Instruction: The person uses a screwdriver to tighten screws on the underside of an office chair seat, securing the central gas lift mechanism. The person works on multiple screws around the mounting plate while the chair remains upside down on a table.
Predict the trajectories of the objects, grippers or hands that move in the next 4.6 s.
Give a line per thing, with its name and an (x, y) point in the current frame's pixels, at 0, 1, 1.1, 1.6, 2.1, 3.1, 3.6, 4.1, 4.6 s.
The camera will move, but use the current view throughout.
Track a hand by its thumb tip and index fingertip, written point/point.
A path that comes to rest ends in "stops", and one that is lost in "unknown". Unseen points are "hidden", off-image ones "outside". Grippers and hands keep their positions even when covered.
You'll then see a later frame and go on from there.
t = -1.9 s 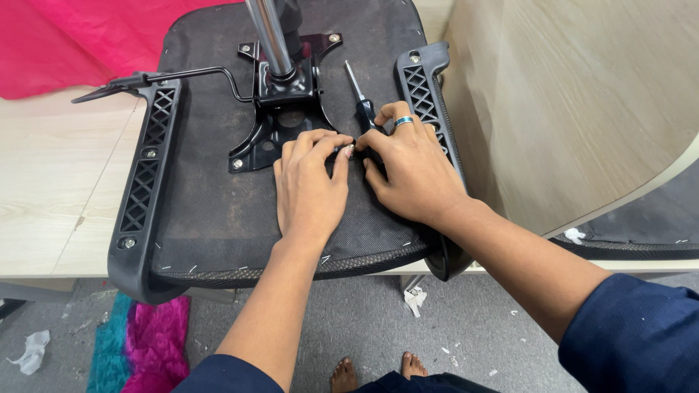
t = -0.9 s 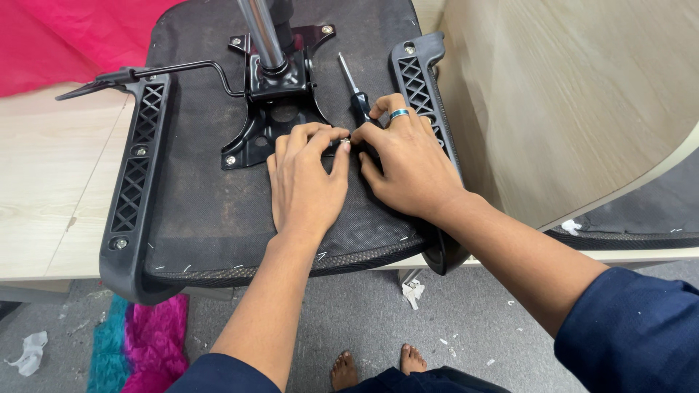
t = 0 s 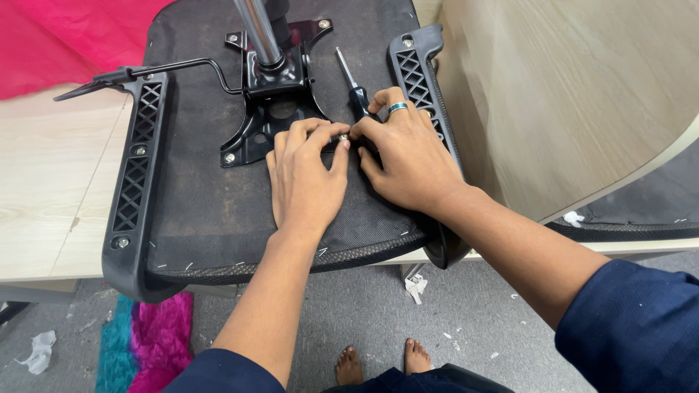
black-handled screwdriver: (358, 99) (359, 102) (358, 100) (358, 102) (352, 107) (266, 176) (205, 218) (150, 298) (132, 309)
small silver screw: (344, 138) (343, 140) (343, 139) (338, 136) (341, 141) (209, 198) (148, 224) (101, 244) (127, 248)
left hand: (346, 144)/(342, 129) (351, 146)/(335, 134) (352, 148)/(341, 132) (347, 138)/(333, 141) (339, 136)/(328, 154) (201, 189)/(206, 185) (95, 215)/(104, 205) (116, 241)/(121, 233) (142, 257)/(147, 245)
right hand: (362, 152)/(359, 135) (362, 153)/(359, 137) (360, 151)/(359, 135) (361, 155)/(357, 138) (367, 158)/(357, 139) (252, 197)/(218, 193) (144, 225)/(119, 200) (49, 272)/(81, 236) (97, 291)/(110, 237)

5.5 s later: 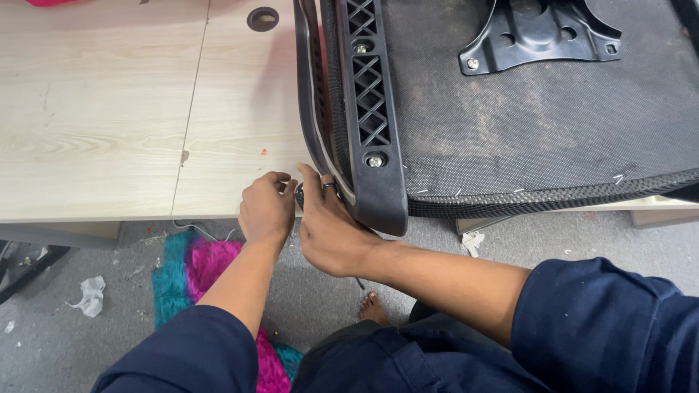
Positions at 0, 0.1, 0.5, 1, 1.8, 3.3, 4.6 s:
black-handled screwdriver: (328, 231) (328, 232) (328, 232) (321, 229) (322, 220) outside outside
small silver screw: (282, 191) (281, 190) (279, 177) hidden hidden hidden hidden
small silver screw: (472, 63) (472, 63) (472, 63) (472, 63) (472, 63) (472, 63) (450, 65)
left hand: (293, 182)/(287, 179) (294, 181)/(287, 178) (291, 175)/(280, 173) (293, 184)/(271, 173) (298, 138)/(295, 137) (445, 77)/(437, 61) (435, 81)/(430, 60)
right hand: (309, 226)/(306, 163) (309, 226)/(306, 165) (309, 222)/(309, 162) (301, 225)/(299, 165) (290, 221)/(306, 122) outside outside

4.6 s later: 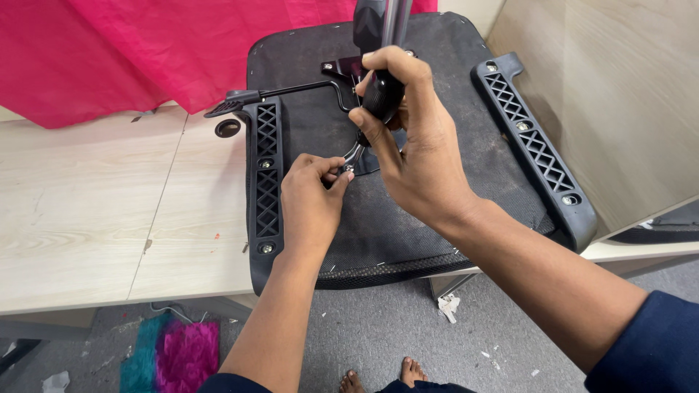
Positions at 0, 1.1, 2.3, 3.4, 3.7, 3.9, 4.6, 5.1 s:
black-handled screwdriver: (371, 118) (352, 120) (369, 124) (370, 123) (356, 114) (347, 111) (350, 117) (364, 119)
left hand: (348, 176)/(343, 161) (346, 172)/(341, 172) (347, 171)/(339, 166) (345, 173)/(339, 170) stops
right hand: (353, 113)/(372, 69) (311, 93)/(358, 101) (352, 106)/(371, 97) (347, 108)/(377, 94) (317, 89)/(363, 78) (318, 78)/(343, 61) (318, 89)/(353, 87) (343, 104)/(386, 110)

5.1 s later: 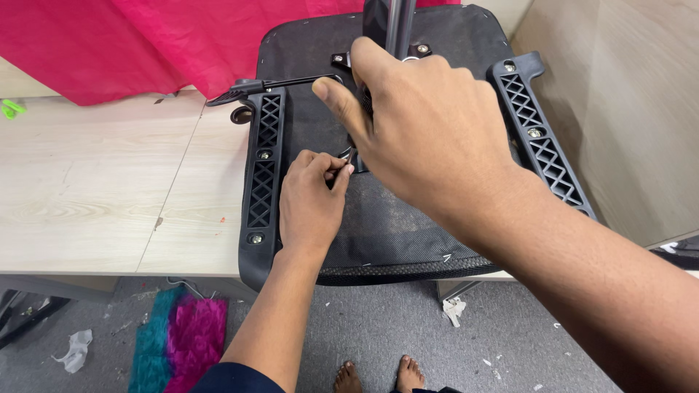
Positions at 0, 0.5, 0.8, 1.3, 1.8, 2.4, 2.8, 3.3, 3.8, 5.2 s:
black-handled screwdriver: (363, 116) (359, 116) (363, 119) (359, 112) (342, 106) (347, 120) (357, 119) (365, 121) (362, 123) (366, 116)
left hand: (348, 167)/(340, 169) (350, 167)/(342, 169) (336, 155)/(342, 170) (337, 178)/(340, 161) stops
right hand: (342, 98)/(387, 107) (328, 94)/(373, 103) (356, 66)/(374, 54) (336, 85)/(365, 72) (307, 87)/(352, 79) (306, 106)/(356, 92) (338, 91)/(371, 95) (347, 98)/(388, 109) (338, 86)/(377, 102) (351, 70)/(377, 82)

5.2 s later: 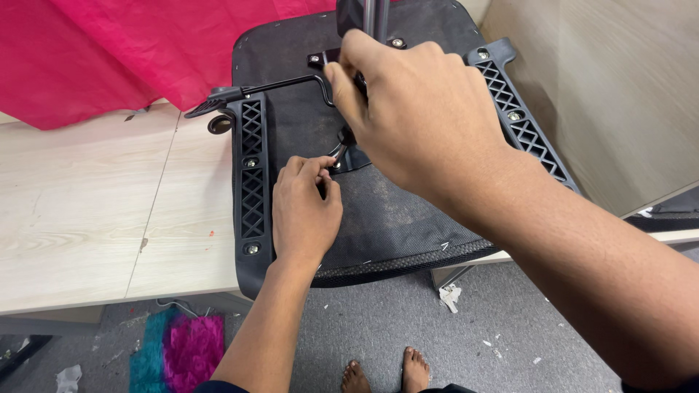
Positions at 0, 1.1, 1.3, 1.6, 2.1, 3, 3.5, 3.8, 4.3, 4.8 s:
left hand: (328, 178)/(329, 164) (329, 172)/(330, 171) (319, 163)/(331, 167) (323, 172)/(331, 166) (318, 175)/(333, 166) (324, 178)/(330, 164) stops
right hand: (335, 71)/(361, 80) (323, 65)/(349, 58) (332, 81)/(369, 100) (341, 62)/(369, 73) (333, 70)/(358, 72) (330, 73)/(357, 75) (327, 78)/(370, 92) (332, 59)/(360, 63) stops

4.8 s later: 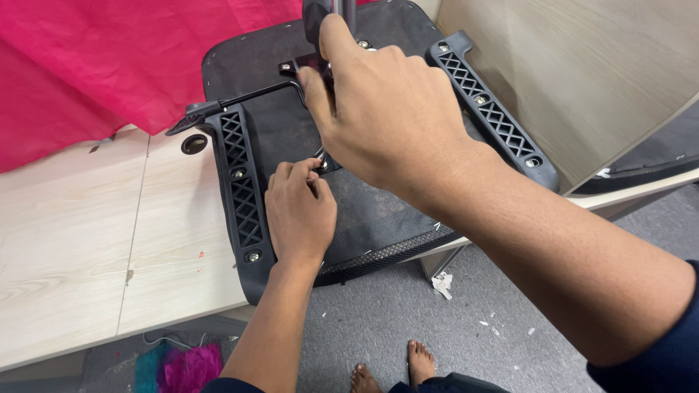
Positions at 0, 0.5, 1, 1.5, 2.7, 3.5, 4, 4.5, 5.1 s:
right hand: (305, 72)/(339, 62) (322, 74)/(350, 64) (301, 71)/(343, 82) (297, 74)/(339, 91) (320, 63)/(345, 52) (313, 54)/(346, 59) (305, 64)/(335, 55) (295, 67)/(317, 48) (309, 77)/(327, 55)

